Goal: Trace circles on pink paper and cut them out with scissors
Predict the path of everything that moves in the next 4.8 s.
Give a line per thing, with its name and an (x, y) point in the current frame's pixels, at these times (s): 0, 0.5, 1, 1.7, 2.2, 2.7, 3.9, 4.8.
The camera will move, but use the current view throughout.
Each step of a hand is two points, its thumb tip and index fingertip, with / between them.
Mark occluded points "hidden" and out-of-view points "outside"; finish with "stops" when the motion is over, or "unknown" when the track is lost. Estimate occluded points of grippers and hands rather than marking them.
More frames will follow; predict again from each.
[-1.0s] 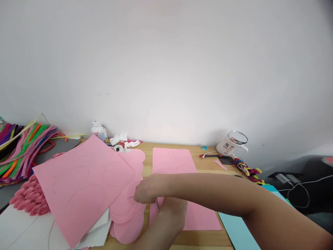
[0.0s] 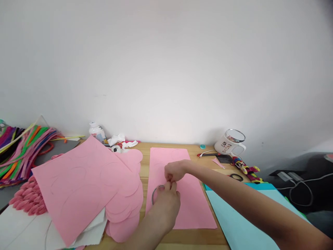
thin white tape ring: (161, 197) (166, 201) (158, 165) (149, 175) (186, 195) (188, 196) (190, 198) (192, 198)
left hand: (165, 215)/(174, 202) (163, 218)/(161, 219) (152, 175)/(153, 176) (145, 185)/(149, 188) (187, 208)/(188, 214) (188, 210)/(189, 214) (193, 211)/(197, 209) (190, 213)/(203, 200)
right hand: (174, 182)/(172, 185) (197, 201)/(195, 205) (194, 206)/(192, 208) (195, 201)/(191, 202) (205, 195)/(203, 195) (203, 196)/(200, 195) (198, 182)/(193, 183) (178, 184)/(177, 188)

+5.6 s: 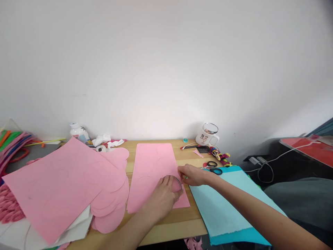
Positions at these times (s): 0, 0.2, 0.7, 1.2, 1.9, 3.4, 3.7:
tiny pencil stub: hidden (182, 182) (181, 182) (181, 197) (183, 197) (180, 204) (179, 168)
right hand: (185, 180)/(180, 179) (186, 181)/(183, 182) (185, 184)/(184, 187) (186, 200)/(186, 204) (188, 201)/(188, 208) (186, 206)/(187, 216) (180, 167)/(185, 169)

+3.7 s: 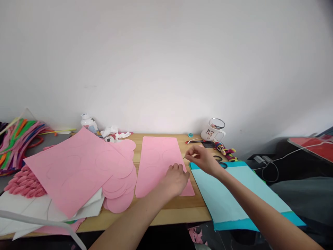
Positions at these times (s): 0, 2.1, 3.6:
tiny pencil stub: (185, 158) hidden (192, 150)
left hand: (178, 185)/(185, 179) (189, 195)/(190, 176) (181, 189)/(182, 191)
right hand: (186, 157)/(191, 159) (168, 179)/(165, 178) (193, 148)/(191, 148)

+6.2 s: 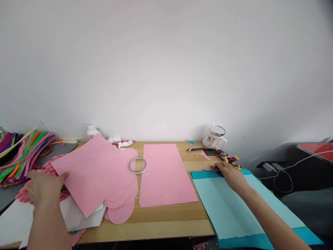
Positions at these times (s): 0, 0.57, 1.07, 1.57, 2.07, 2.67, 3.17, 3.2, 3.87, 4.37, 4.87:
thin white tape ring: (137, 165) (137, 165) (137, 165) (137, 165) (132, 163) (124, 167) stops
black-handled scissors: (215, 170) (184, 173) (192, 159) (192, 159) (183, 165) (179, 170) (180, 170) (180, 169) (194, 143) (175, 153) (164, 164)
pink paper sheet with traced circles: (91, 172) (99, 166) (151, 150) (162, 187) (171, 201) (171, 201) (171, 201) (171, 199) (160, 145) (138, 145) (134, 155)
left hand: (70, 175)/(34, 173) (87, 139)/(63, 123) (123, 130)/(101, 116) (138, 156)/(141, 151) (129, 169)/(131, 173) (147, 169)/(143, 168) (154, 167)/(151, 169) (156, 168)/(153, 170) (147, 154)/(149, 146) (151, 142)/(147, 136) (155, 150)/(154, 149)
right hand: (225, 171)/(215, 167) (188, 179)/(181, 171) (189, 159)/(184, 158) (183, 159)/(185, 158) (178, 166)/(181, 164) (180, 175)/(178, 168) (179, 175)/(179, 168) (179, 174)/(179, 168) (185, 142)/(190, 142) (172, 152)/(169, 149) (160, 174)/(156, 164)

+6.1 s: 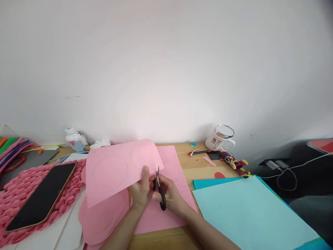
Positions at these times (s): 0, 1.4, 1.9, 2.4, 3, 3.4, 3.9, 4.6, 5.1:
black-handled scissors: (159, 187) (164, 182) (167, 182) stops
pink paper sheet with traced circles: (122, 169) hidden (128, 176) stops
right hand: (150, 202)/(150, 185) (154, 186)/(161, 185) (156, 183)/(165, 183) (156, 183)/(164, 183) (157, 183)/(167, 181) (158, 182)/(167, 182) (157, 182)/(167, 183) (157, 183)/(163, 181) (157, 182)/(166, 183)

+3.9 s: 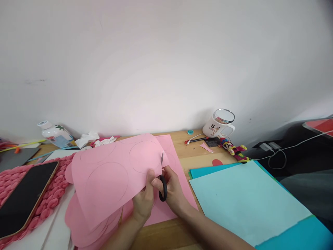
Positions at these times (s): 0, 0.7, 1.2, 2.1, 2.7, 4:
pink paper sheet with traced circles: (117, 175) (117, 175) (116, 174) (119, 168) (120, 168) hidden
left hand: (152, 173)/(149, 167) (153, 172)/(150, 167) (153, 172)/(153, 172) (151, 171)/(145, 160) (153, 171)/(146, 159) unknown
right hand: (149, 179)/(161, 178) (149, 181)/(156, 176) (149, 179)/(159, 179) (150, 186)/(159, 170) (152, 181)/(160, 168) (151, 180)/(164, 173)

